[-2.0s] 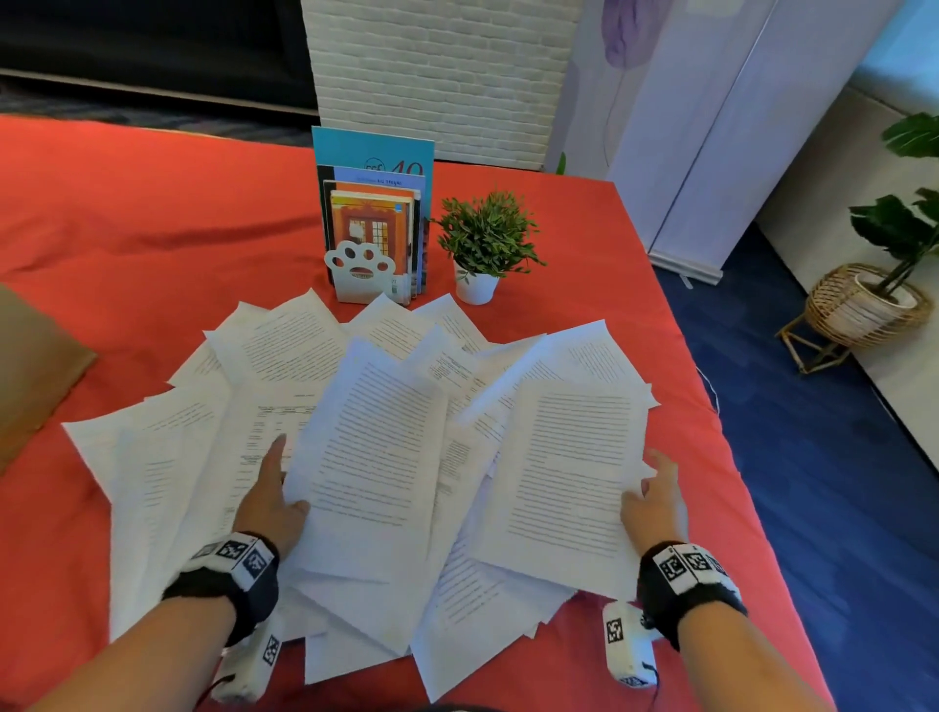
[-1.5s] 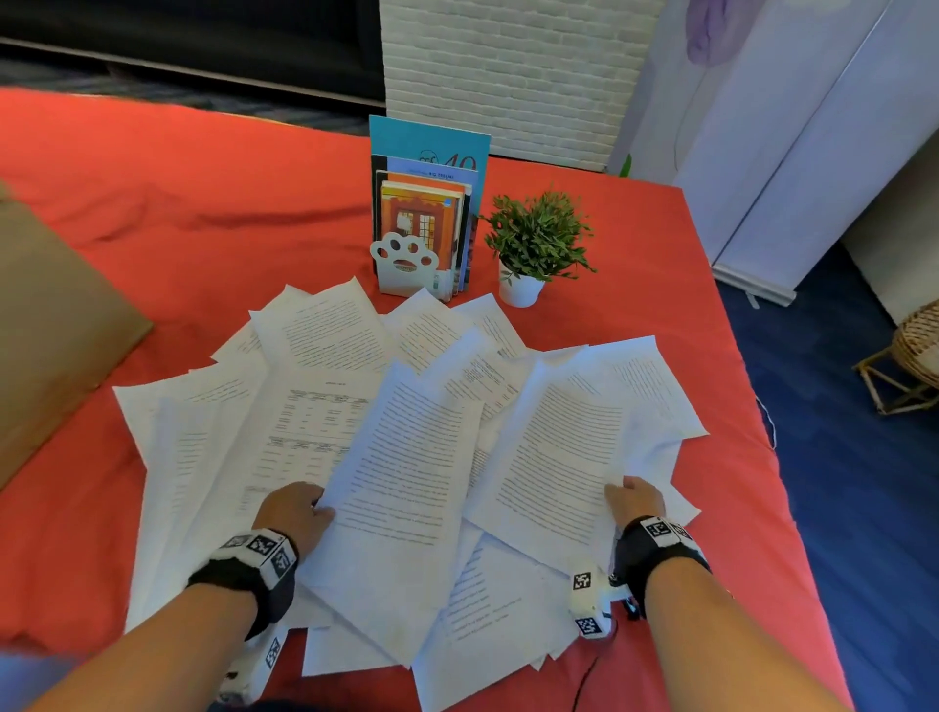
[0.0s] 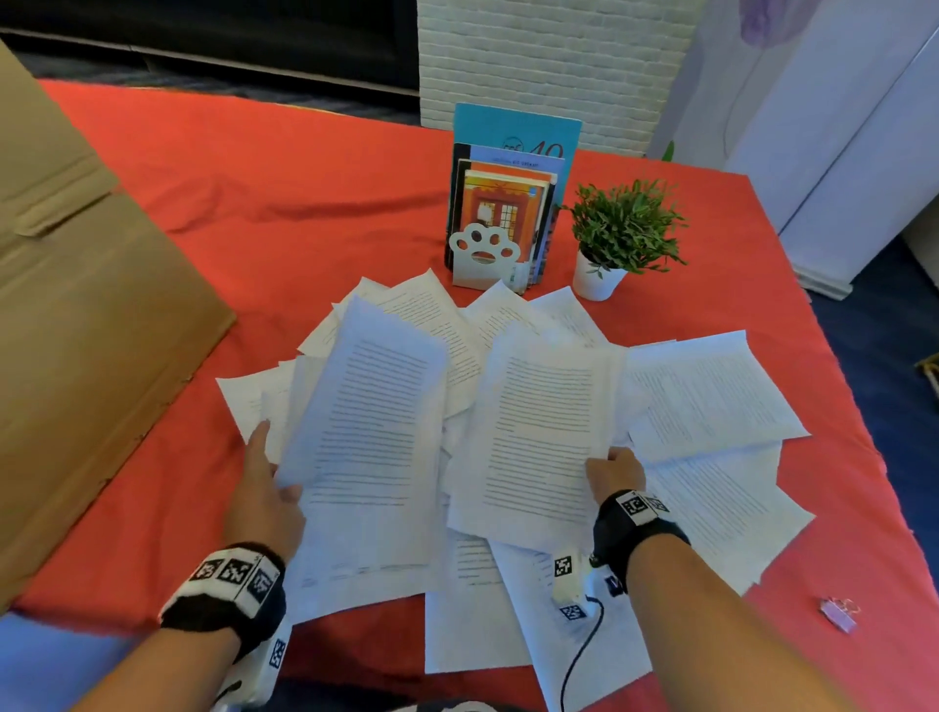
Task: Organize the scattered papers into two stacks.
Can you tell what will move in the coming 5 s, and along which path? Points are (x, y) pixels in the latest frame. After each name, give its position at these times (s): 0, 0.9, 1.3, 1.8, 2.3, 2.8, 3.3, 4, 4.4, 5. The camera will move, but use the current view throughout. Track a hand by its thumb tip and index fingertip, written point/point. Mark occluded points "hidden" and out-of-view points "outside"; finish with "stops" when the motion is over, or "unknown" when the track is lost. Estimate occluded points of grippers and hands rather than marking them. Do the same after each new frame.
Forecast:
stack of white printed papers: (491, 433) (519, 476) (595, 430) (380, 474) (374, 481) (386, 445) (395, 481) (415, 478) (511, 398) (481, 404)
left hand: (292, 491)/(270, 421) (411, 417)/(397, 413) (398, 411)/(375, 398) (290, 485)/(274, 485) (295, 500)/(270, 472) (297, 462)/(293, 458) (313, 499)/(296, 505) (323, 509)/(304, 518) (307, 482)/(304, 478) (341, 467)/(337, 443)
right hand: (592, 465)/(589, 469) (621, 538)/(619, 526) (726, 459)/(723, 449) (676, 472)/(692, 460) (690, 479)/(716, 458) (705, 534)/(706, 530) (745, 582)/(748, 576) (708, 432)/(701, 425) (640, 375)/(623, 365) (604, 391)/(601, 384)

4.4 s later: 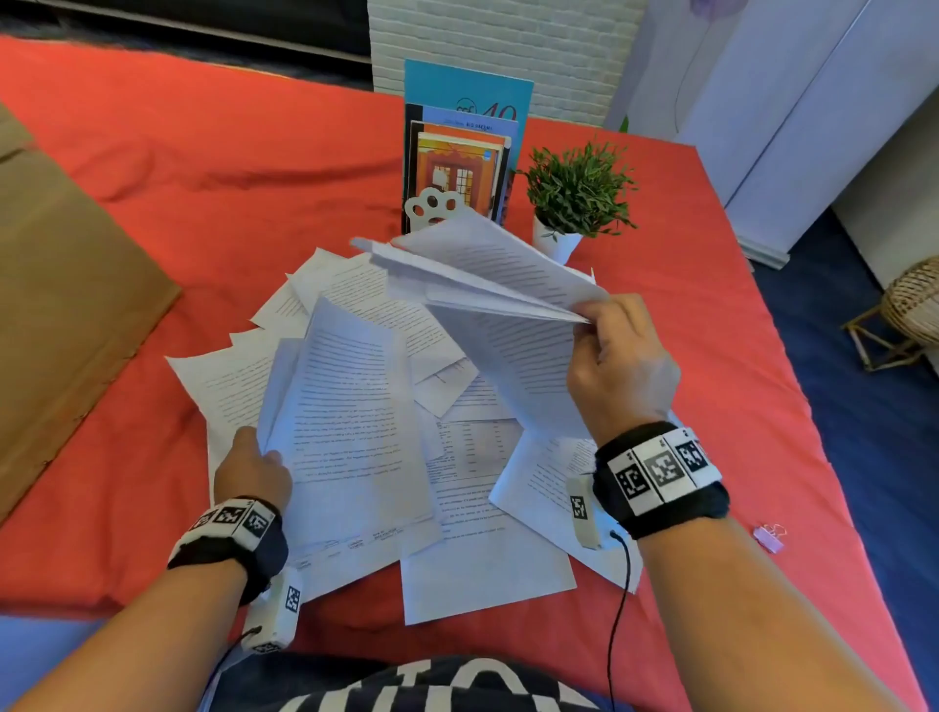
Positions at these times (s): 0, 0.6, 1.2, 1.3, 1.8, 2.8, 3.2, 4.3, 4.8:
stack of white printed papers: (469, 352) (440, 361) (458, 407) (455, 406) (437, 378) (444, 430) (490, 474) (431, 426) (434, 434)
left hand: (267, 449)/(263, 446) (302, 432)/(296, 409) (362, 426)/(363, 399) (366, 422)/(365, 398) (309, 439)/(306, 416) (375, 413)/(388, 405) (259, 483)/(248, 466) (308, 436)/(301, 429) (388, 461)/(372, 434)
right hand: (589, 320)/(574, 312) (559, 343)/(555, 336) (514, 401)/(518, 385) (510, 402)/(510, 387) (534, 356)/(532, 346) (509, 396)/(507, 379) (553, 437)/(554, 436) (551, 434)/(543, 424) (579, 414)/(580, 408)

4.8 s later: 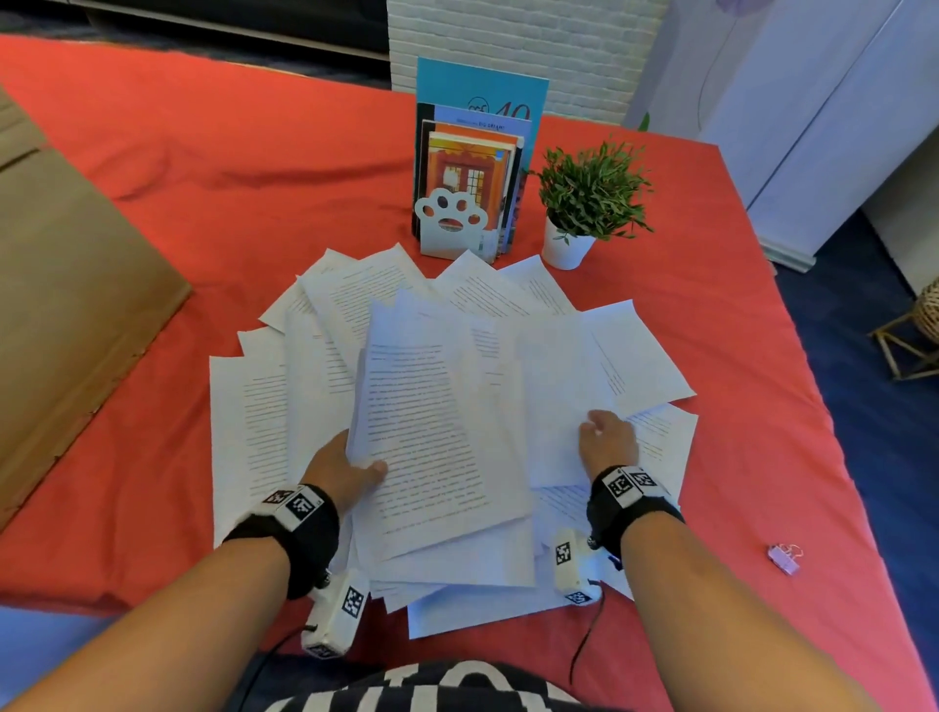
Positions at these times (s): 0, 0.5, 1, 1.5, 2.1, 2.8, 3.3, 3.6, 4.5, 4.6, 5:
stack of white printed papers: (437, 440) (432, 445) (430, 441) (436, 412) (449, 358) (427, 374) (442, 376) (441, 373) stops
left hand: (389, 467)/(375, 438) (371, 465)/(373, 441) (394, 485)/(376, 448) (382, 443)/(373, 416) (383, 347)/(369, 305) (349, 269)/(351, 279) (388, 380)/(359, 314) (386, 372)/(376, 330) (381, 380)/(378, 329) (382, 353)/(370, 316) (323, 285)/(347, 271)
right hand: (587, 423)/(588, 417) (590, 350)/(586, 347) (464, 529)/(432, 509) (497, 413)/(512, 378) (521, 321)/(562, 238) (497, 344)/(462, 273) (517, 391)/(511, 327) (511, 378)/(503, 314) (553, 340)/(540, 267) (550, 337)/(538, 264) (539, 334)/(526, 267)

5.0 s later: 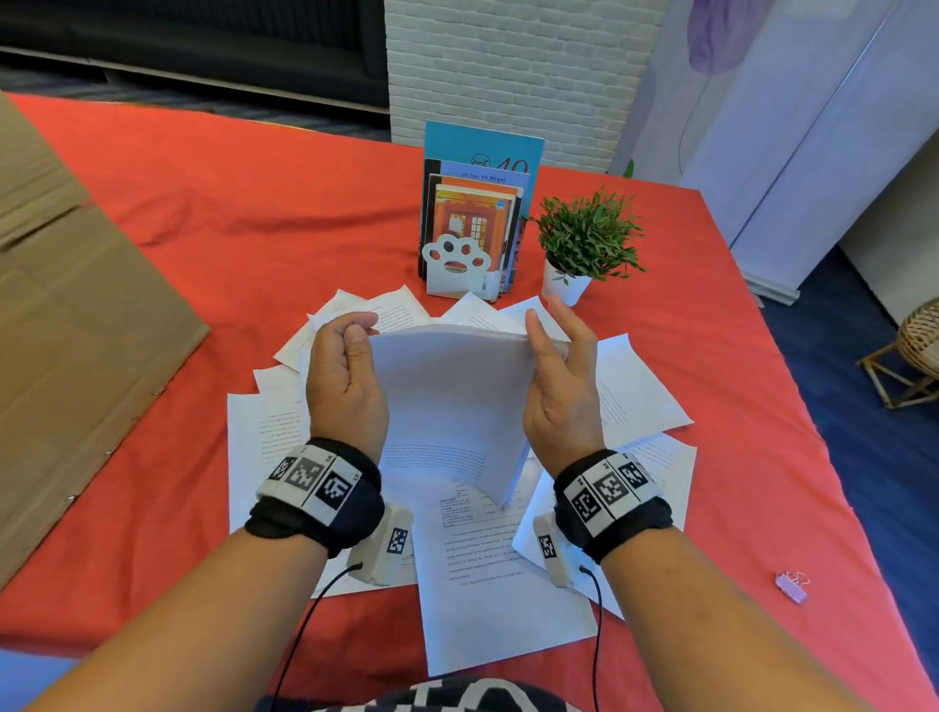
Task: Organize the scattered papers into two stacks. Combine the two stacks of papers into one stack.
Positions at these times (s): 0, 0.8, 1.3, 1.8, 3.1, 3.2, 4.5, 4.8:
stack of white printed papers: (450, 408) (456, 402) (436, 350) (482, 344) (753, 436) stops
stack of white printed papers: (462, 514) (462, 514) (462, 514) (462, 514) (462, 514) (477, 440) (444, 409) (419, 421)
left hand: (355, 329)/(376, 316) (406, 396)/(399, 379) (403, 362)/(385, 346) (460, 356)/(448, 349) (376, 441)/(367, 425) (372, 436)/(362, 419) (305, 471)/(301, 453) (310, 479)/(294, 451)
right hand: (548, 370)/(535, 310) (519, 408)/(528, 360) (531, 399)/(525, 392) (575, 404)/(572, 393) (601, 439)/(603, 434) (610, 435)/(608, 437) (569, 365)/(561, 330) (513, 404)/(520, 395)

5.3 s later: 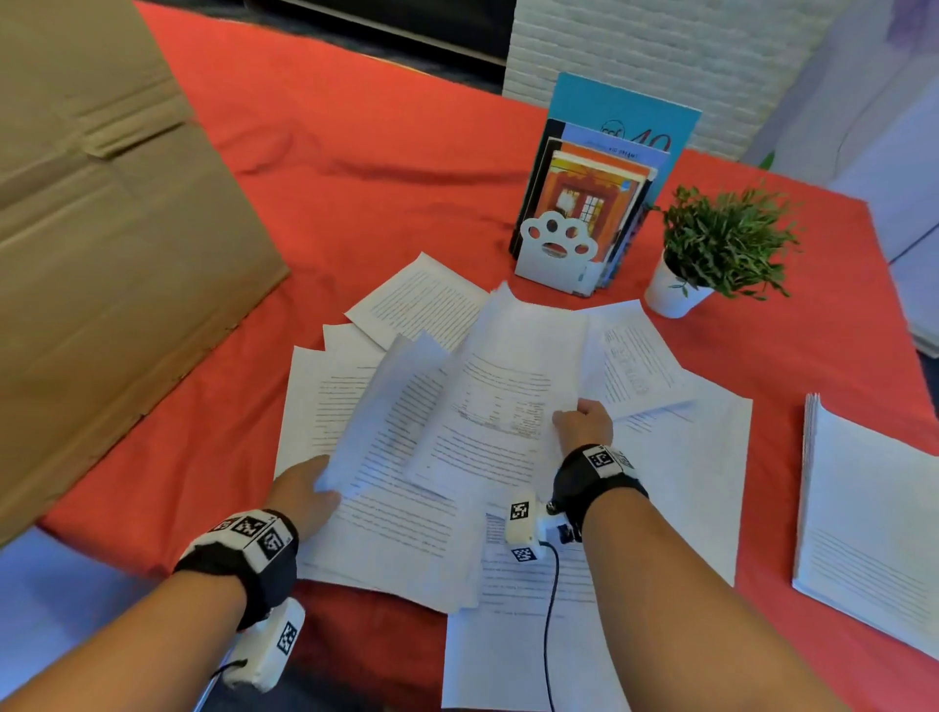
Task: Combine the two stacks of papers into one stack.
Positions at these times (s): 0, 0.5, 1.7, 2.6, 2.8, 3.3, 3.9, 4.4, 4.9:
stack of white printed papers: (462, 448) (478, 475) (543, 526) (536, 531) (536, 528) (617, 505) (577, 442) (493, 463) (455, 455)
left hand: (331, 489)/(330, 461) (316, 476)/(301, 477) (337, 489)/(315, 461) (330, 489)/(325, 471) (343, 479)/(326, 444) (372, 487)/(379, 435) (344, 483)/(364, 454) (288, 517)/(343, 496) (253, 465)/(285, 451)
right hand: (564, 420)/(566, 408) (604, 472)/(602, 470) (664, 541)/(656, 532) (678, 567)/(672, 566) (694, 531)/(688, 533) (762, 511)/(754, 457) (740, 352)/(712, 307) (623, 392)/(619, 399) (623, 443)/(628, 436)

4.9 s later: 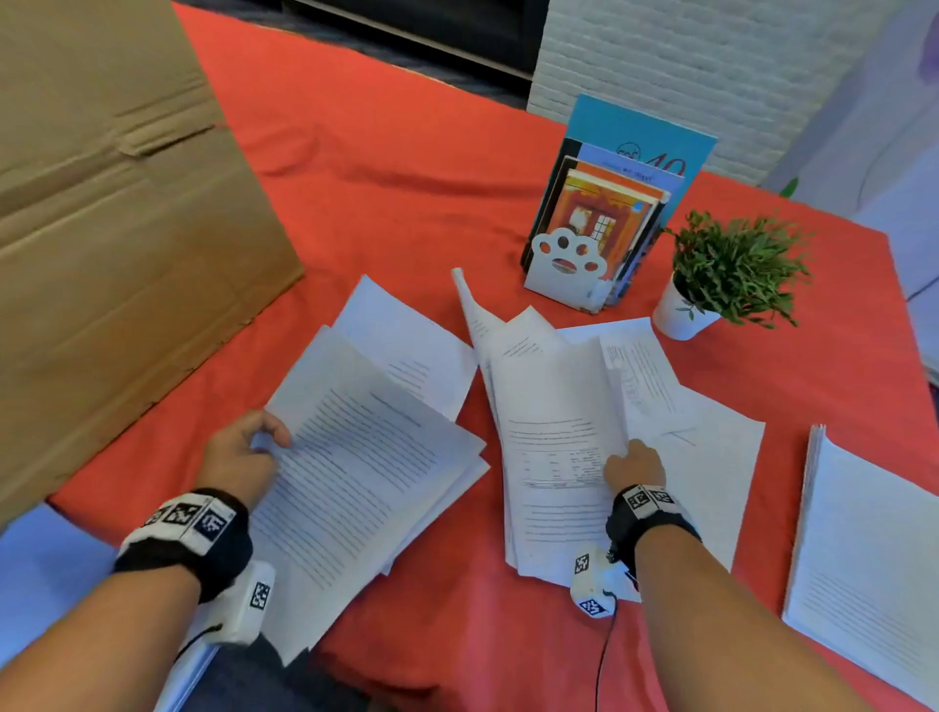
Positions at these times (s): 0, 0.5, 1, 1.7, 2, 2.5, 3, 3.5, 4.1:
stack of white printed papers: (448, 462) (476, 416) (517, 481) (527, 424) (526, 421) (524, 502) (526, 493) (532, 481) (494, 532)
left hand: (254, 459)/(286, 447) (287, 402)/(314, 387) (457, 455)/(434, 424) (454, 421)/(449, 409) (457, 419)/(452, 406) (417, 462)/(427, 442) (422, 445)/(427, 442) (418, 457)/(409, 450) (442, 472)/(385, 426)
right hand: (620, 462)/(627, 455) (647, 478)/(644, 476) (582, 492)/(573, 483) (678, 439)/(687, 420) (652, 427)/(666, 418) (775, 518)/(785, 495) (745, 489)/(735, 480) (775, 377)/(764, 373) (596, 532)/(601, 512)

